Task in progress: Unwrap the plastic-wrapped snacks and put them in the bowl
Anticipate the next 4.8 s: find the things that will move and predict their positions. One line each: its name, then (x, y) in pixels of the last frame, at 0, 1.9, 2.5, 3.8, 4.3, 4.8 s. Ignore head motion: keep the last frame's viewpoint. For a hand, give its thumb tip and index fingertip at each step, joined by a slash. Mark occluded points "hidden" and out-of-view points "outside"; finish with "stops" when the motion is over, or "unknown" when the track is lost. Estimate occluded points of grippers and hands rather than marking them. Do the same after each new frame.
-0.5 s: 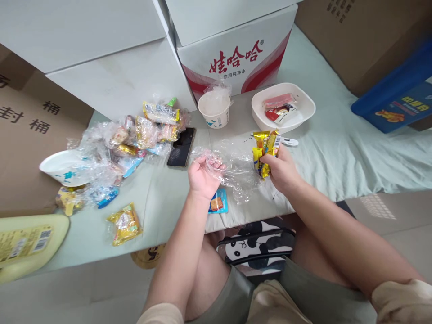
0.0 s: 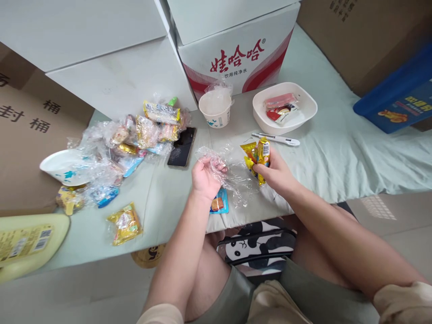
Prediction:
bunch of yellow snack packets: (258, 158) (283, 117) (287, 116) stops
clear plastic wrap sheet: (227, 173) (221, 178) (226, 178) (231, 160) (233, 165) (235, 163)
left hand: (211, 158)/(208, 162) (195, 156)/(191, 168) (184, 149)/(201, 158) (197, 153)/(194, 154) (202, 163)/(188, 145) (204, 165)/(205, 154)
right hand: (253, 167)/(253, 155) (285, 101)/(291, 100) (244, 165)/(249, 168) (257, 157)/(267, 133) (262, 154)/(258, 151) (264, 157)/(260, 150)

